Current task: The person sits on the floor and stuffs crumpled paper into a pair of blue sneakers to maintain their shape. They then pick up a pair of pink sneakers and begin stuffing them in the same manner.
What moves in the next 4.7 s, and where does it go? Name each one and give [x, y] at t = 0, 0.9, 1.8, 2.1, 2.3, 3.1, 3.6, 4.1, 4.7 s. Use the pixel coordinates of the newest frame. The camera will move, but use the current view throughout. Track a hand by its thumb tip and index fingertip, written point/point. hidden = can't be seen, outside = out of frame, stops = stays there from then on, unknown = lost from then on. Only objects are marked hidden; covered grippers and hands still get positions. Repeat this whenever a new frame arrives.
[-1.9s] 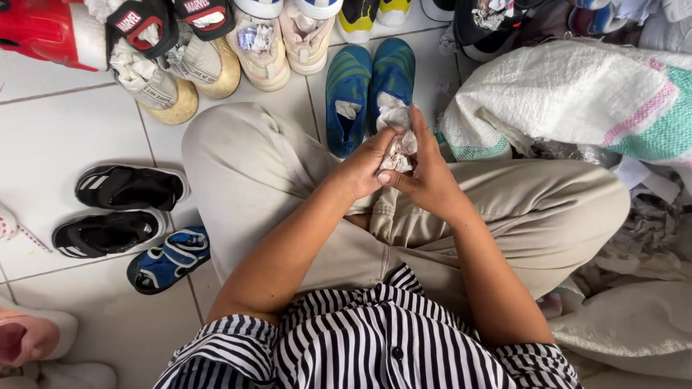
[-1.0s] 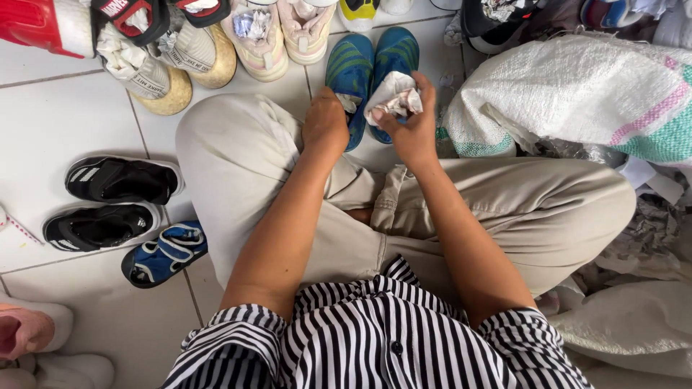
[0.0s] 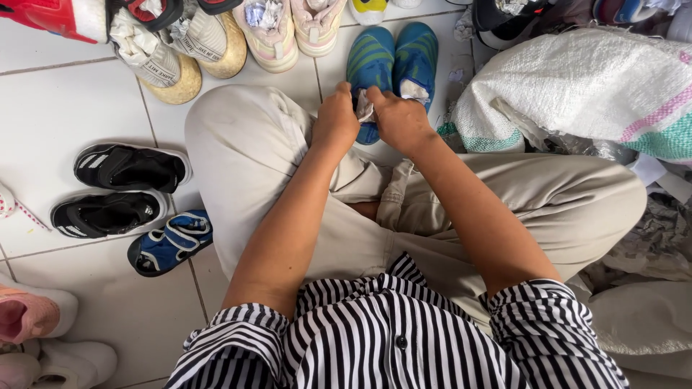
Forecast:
blue sneaker with green stripes: [370, 76] [376, 79] [372, 70] [374, 59] [368, 83] stops
blue sneaker with green stripes: [415, 69] [415, 69] [415, 69] [415, 69] [428, 66] [423, 78] [441, 97] [425, 112] [425, 112]
crumpled off-white paper wad: [364, 106] [378, 111] [375, 100] [364, 100] stops
left hand: [345, 108]/[344, 87] [369, 109]/[364, 106] [357, 94]/[356, 91] [374, 83]/[373, 81] [415, 125]/[421, 123] [397, 120]/[400, 121] [426, 131]/[442, 110] [625, 225]/[634, 217] [633, 192]/[630, 200]
right hand: [375, 113]/[375, 100] [391, 107]/[388, 102] [371, 108]/[392, 86] [428, 102]/[413, 95] [429, 113]/[417, 106] [417, 131]/[404, 130] [505, 134]/[504, 125] [650, 224]/outside [661, 257]/[682, 241]

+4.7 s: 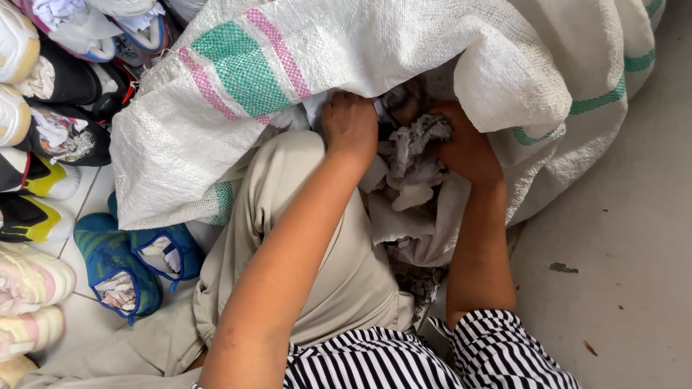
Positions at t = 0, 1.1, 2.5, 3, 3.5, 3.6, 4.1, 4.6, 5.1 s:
blue sneaker with green stripes: [162, 246] [162, 246] [152, 230] [140, 238] [130, 249] [126, 251] [131, 251] [131, 244] [126, 244]
crumpled newspaper wad: [428, 132] [452, 110] [193, 246] [188, 248] [179, 247] [175, 248] [201, 238] [197, 228] [164, 246]
crumpled white paper ball: hidden [407, 143] [160, 318] [187, 306] [162, 313] [161, 315] [159, 332] [169, 322] [161, 307]
left hand: [358, 109]/[364, 116] [375, 132]/[385, 96] [139, 322]/[131, 297] [162, 301]/[160, 287] [137, 319]/[141, 289] [137, 322]/[140, 289] [138, 340]/[142, 299] [153, 326]/[137, 284] [141, 314]/[136, 277]
right hand: [429, 136]/[430, 103] [438, 129]/[466, 91] [190, 249]/[155, 229] [190, 255]/[170, 243] [182, 242]/[165, 248] [179, 254]/[165, 250] [200, 234]/[199, 236] [182, 226]/[172, 206] [173, 232]/[170, 210]

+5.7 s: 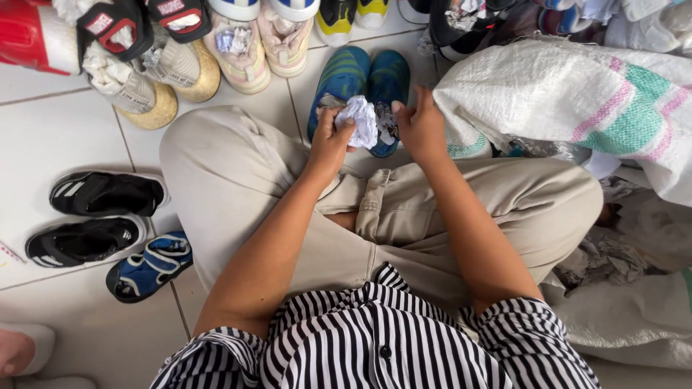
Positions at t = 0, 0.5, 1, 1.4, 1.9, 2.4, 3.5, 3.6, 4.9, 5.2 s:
crumpled white paper ball: [358, 121] [360, 97] [326, 110] [335, 115] [338, 124] [337, 114] [338, 116] [340, 117] [340, 115] [347, 102]
left hand: [353, 117]/[347, 108] [338, 142]/[336, 126] [329, 153]/[332, 146] [326, 124]/[323, 109] [332, 123]/[325, 118] [330, 119]/[325, 117] [330, 124]/[325, 133] [333, 118]/[324, 133] [319, 111]/[313, 103] [368, 125]/[371, 117]
right hand: [392, 109]/[410, 94] [373, 99]/[371, 89] [346, 116]/[329, 103] [348, 120]/[335, 101] [352, 129]/[353, 118] [341, 131]/[350, 115] [347, 132]/[355, 126] [350, 133]/[353, 129] [354, 133]/[344, 124] [403, 132]/[401, 122]

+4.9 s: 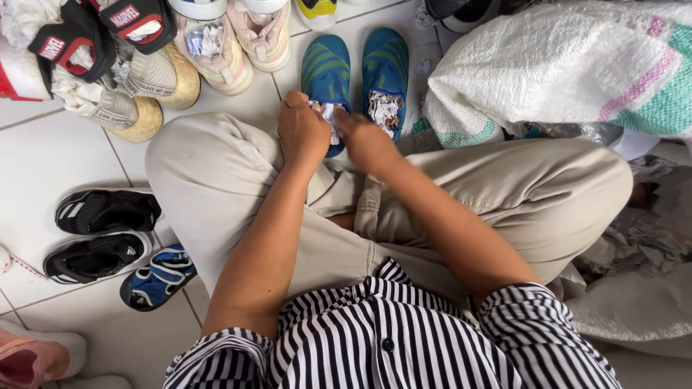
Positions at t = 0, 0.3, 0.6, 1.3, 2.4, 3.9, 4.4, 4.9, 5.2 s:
blue sneaker with green stripes: [384, 83] [384, 83] [382, 77] [384, 74] [371, 88] [363, 74] [382, 76] [370, 89] [370, 89]
left hand: [311, 107]/[304, 99] [364, 122]/[367, 112] [354, 120]/[356, 118] [378, 128]/[374, 116] [376, 124]/[362, 116] [368, 105]/[364, 104] [413, 112]/[421, 105] [666, 218]/[678, 217] [593, 204]/[623, 198]
right hand: [351, 128]/[340, 119] [406, 122]/[404, 111] [394, 137]/[394, 112] [398, 108]/[388, 97] [391, 130]/[384, 113] [385, 143]/[373, 131] [590, 187]/[601, 163] [612, 233]/[611, 229] [685, 252]/[689, 247]

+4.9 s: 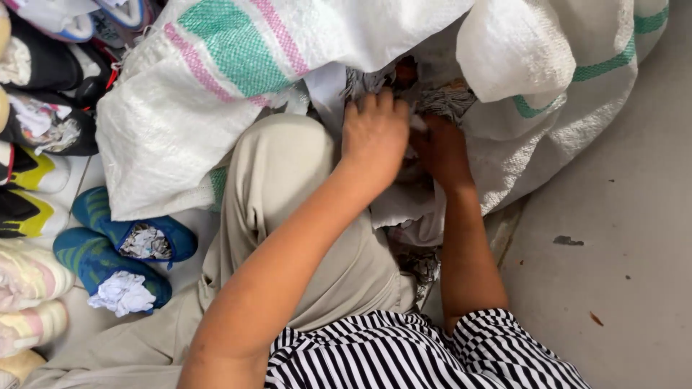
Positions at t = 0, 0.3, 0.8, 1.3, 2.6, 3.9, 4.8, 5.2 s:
crumpled cream paper wad: hidden [427, 113] [440, 128] [296, 168] [216, 309] [152, 230] [178, 226] [172, 240]
left hand: [391, 118]/[395, 110] [366, 135]/[377, 110] [383, 121]/[373, 114] [269, 187]/[272, 147] [173, 301]/[189, 291] [189, 270]/[170, 257] [169, 267]/[169, 274] [164, 271]/[165, 277]
right hand: [412, 134]/[415, 126] [457, 106]/[460, 96] [435, 106]/[429, 79] [320, 173]/[323, 142] [163, 371]/[133, 328] [123, 262]/[135, 226] [169, 231]/[163, 231] [165, 256]/[167, 245]

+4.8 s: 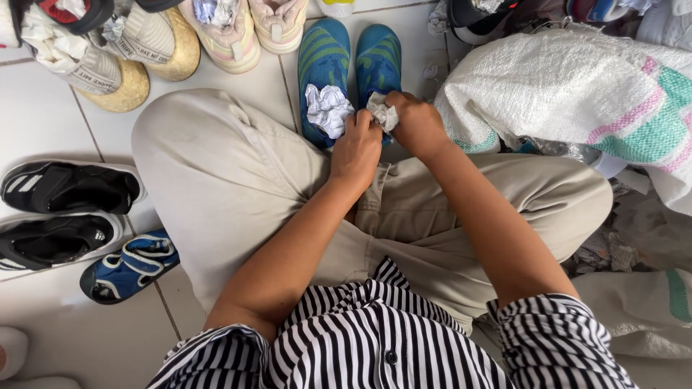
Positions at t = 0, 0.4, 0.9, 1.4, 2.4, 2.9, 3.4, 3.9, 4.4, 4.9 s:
blue sneaker with green stripes: [324, 81] [324, 81] [324, 81] [324, 81] [324, 74] [322, 74] [324, 78] [324, 78] [330, 80] [342, 93]
blue sneaker with green stripes: [378, 78] [379, 79] [377, 82] [378, 84] [378, 85] [381, 83] [381, 83] [381, 83] [379, 97] [387, 111]
crumpled white paper ball: [328, 109] [328, 109] [328, 109] [328, 109] [335, 108] [330, 106] [326, 108] [327, 109] [341, 105] [351, 125]
crumpled cream paper wad: [382, 111] [382, 117] [379, 121] [378, 119] [376, 118] [396, 126] [396, 126] [396, 126] [381, 122] [382, 140]
left hand: [372, 133]/[368, 137] [372, 132]/[367, 137] [373, 142]/[372, 143] [378, 129]/[378, 132] [336, 127]/[318, 97] [325, 110]/[321, 104] [328, 107]/[299, 92] [324, 104]/[307, 103] [352, 100]/[304, 90] [362, 133]/[310, 95]
right hand: [394, 112]/[392, 107] [391, 127]/[387, 119] [401, 120]/[400, 123] [391, 125]/[388, 117] [376, 124]/[393, 93] [340, 127]/[343, 109] [342, 98]/[347, 81] [339, 94]/[340, 80] [367, 135]/[404, 112] [374, 153]/[410, 125]

